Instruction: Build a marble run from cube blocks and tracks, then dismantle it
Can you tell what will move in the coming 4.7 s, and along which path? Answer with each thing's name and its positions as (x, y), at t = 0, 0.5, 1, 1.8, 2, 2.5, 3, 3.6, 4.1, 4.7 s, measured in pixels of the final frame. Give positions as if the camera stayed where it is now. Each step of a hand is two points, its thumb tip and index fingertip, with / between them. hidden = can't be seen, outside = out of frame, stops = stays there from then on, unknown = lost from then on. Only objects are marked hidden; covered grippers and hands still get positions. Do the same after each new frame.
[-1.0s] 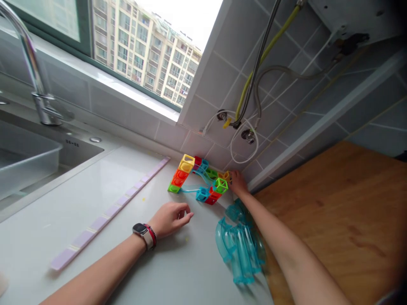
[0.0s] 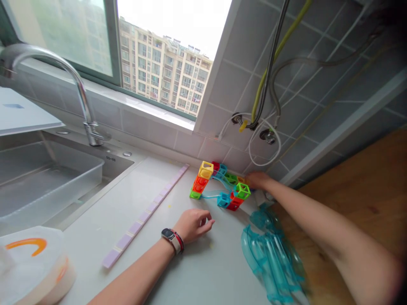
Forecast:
yellow cube block: (254, 180) (258, 181) (225, 248) (198, 209) (192, 207) (196, 205) (210, 215) (231, 173) (217, 231) (224, 172)
left hand: (213, 222)/(210, 225) (211, 223)/(207, 227) (226, 257)/(221, 237) (203, 224)/(201, 207) (197, 221)/(197, 203) (198, 218)/(198, 200) (208, 226)/(210, 211) (205, 220)/(205, 213) (203, 219)/(205, 217) (202, 218)/(203, 218)

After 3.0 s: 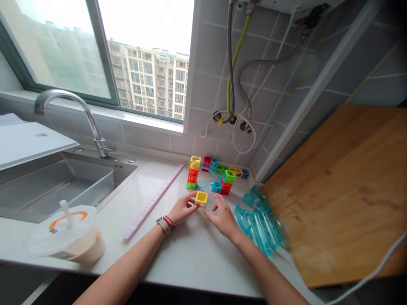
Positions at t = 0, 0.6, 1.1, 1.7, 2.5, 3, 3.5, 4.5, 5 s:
yellow cube block: (202, 199) (211, 162) (207, 209) (205, 162) (196, 155) stops
straight teal track: hidden hidden hidden hidden hidden hidden (263, 232) (265, 249) (230, 176)
straight teal track: hidden hidden hidden hidden hidden hidden hidden (239, 243) (199, 227)
left hand: (201, 207)/(203, 196) (197, 202)/(198, 198) (196, 202)/(199, 202) (195, 202)/(197, 202) (196, 202)/(198, 202) (197, 203)/(198, 202) (202, 209)/(204, 208) (250, 234)/(243, 214) (198, 236)/(204, 214)
right hand: (205, 212)/(208, 195) (210, 170)/(213, 158) (208, 214)/(209, 200) (204, 169)/(207, 158) (229, 161)/(230, 157) (255, 211)/(266, 215) (256, 233)/(261, 225) (270, 248)/(276, 261) (239, 186)/(241, 185)

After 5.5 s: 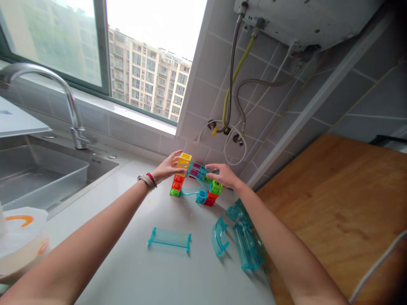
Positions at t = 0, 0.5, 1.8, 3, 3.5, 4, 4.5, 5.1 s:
yellow cube block: (227, 182) (227, 182) (227, 182) hidden (234, 172) (225, 172) stops
dark blue cube block: hidden hidden (232, 185) hidden (232, 181) (221, 181) stops
left hand: (187, 173)/(183, 152) (190, 169)/(190, 156) (191, 168)/(190, 159) (191, 168)/(190, 158) (190, 167)/(190, 157) (190, 168)/(189, 158) stops
right hand: (207, 175)/(204, 167) (206, 174)/(203, 165) (231, 187)/(231, 184) unknown

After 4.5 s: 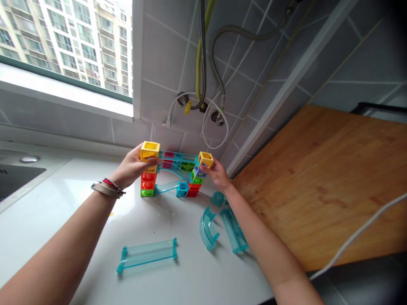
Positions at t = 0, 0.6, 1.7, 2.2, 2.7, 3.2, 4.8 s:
left hand: (162, 164)/(157, 151) (162, 163)/(156, 152) (161, 164)/(158, 143) (111, 161)/(109, 151) (129, 269)/(133, 239) (128, 279)/(135, 253) (127, 276)/(123, 243)
right hand: (201, 168)/(203, 158) (201, 169)/(201, 159) (197, 169)/(201, 159) (219, 211)/(222, 193) (198, 295)/(190, 289) (198, 296)/(189, 295) (192, 165)/(192, 160)

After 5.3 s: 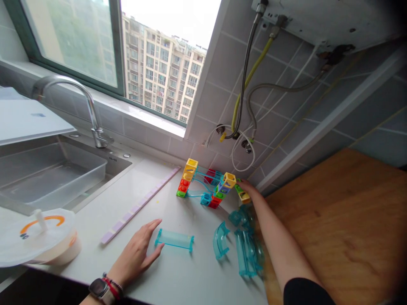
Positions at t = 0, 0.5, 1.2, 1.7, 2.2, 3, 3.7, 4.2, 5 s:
green and yellow cube stack: (242, 193) (238, 208) (196, 254) (215, 250) (170, 206) stops
curved teal track: (220, 241) (220, 241) (220, 241) (220, 241) (220, 241) (220, 241) (201, 244) (197, 260) (196, 264)
curved teal track: hidden hidden hidden hidden hidden hidden (206, 238) (247, 214) (247, 184)
left hand: (161, 244)/(162, 220) (168, 241)/(172, 230) (196, 268)/(199, 244) (213, 261)/(215, 239) (175, 217)/(166, 204) (171, 218)/(167, 204) (198, 256)/(199, 231) (200, 267)/(208, 253) (206, 240)/(209, 229)
right hand: (239, 173)/(241, 172) (248, 202)/(248, 194) (213, 259)/(214, 238) (237, 280)/(243, 248) (231, 297)/(225, 287) (186, 254)/(189, 239) (207, 263)/(213, 232) (245, 224)/(247, 208) (253, 193)/(243, 179)

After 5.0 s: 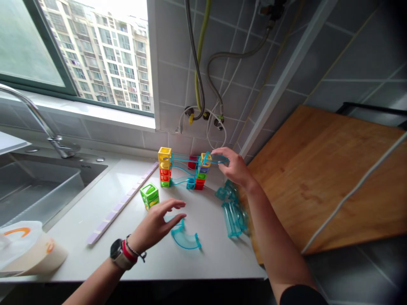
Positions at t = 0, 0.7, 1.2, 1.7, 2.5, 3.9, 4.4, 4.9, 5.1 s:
curved teal track: (216, 159) (178, 161) (172, 144) (162, 148) (164, 145) (159, 146) (159, 147) (157, 143) (157, 143)
left hand: (184, 216)/(187, 207) (164, 171)/(160, 160) (166, 151)/(169, 144) (166, 154)/(169, 147) (170, 154)/(172, 146) (163, 155)/(165, 146) (164, 158)/(164, 142) (142, 193)/(131, 175) unknown
right hand: (222, 166)/(210, 156) (183, 168)/(184, 160) (170, 138)/(174, 137) (145, 140)/(164, 142) (175, 129)/(176, 136) (153, 192)/(157, 182) (220, 207)/(219, 205) (239, 219)/(238, 214) (233, 222)/(236, 215)

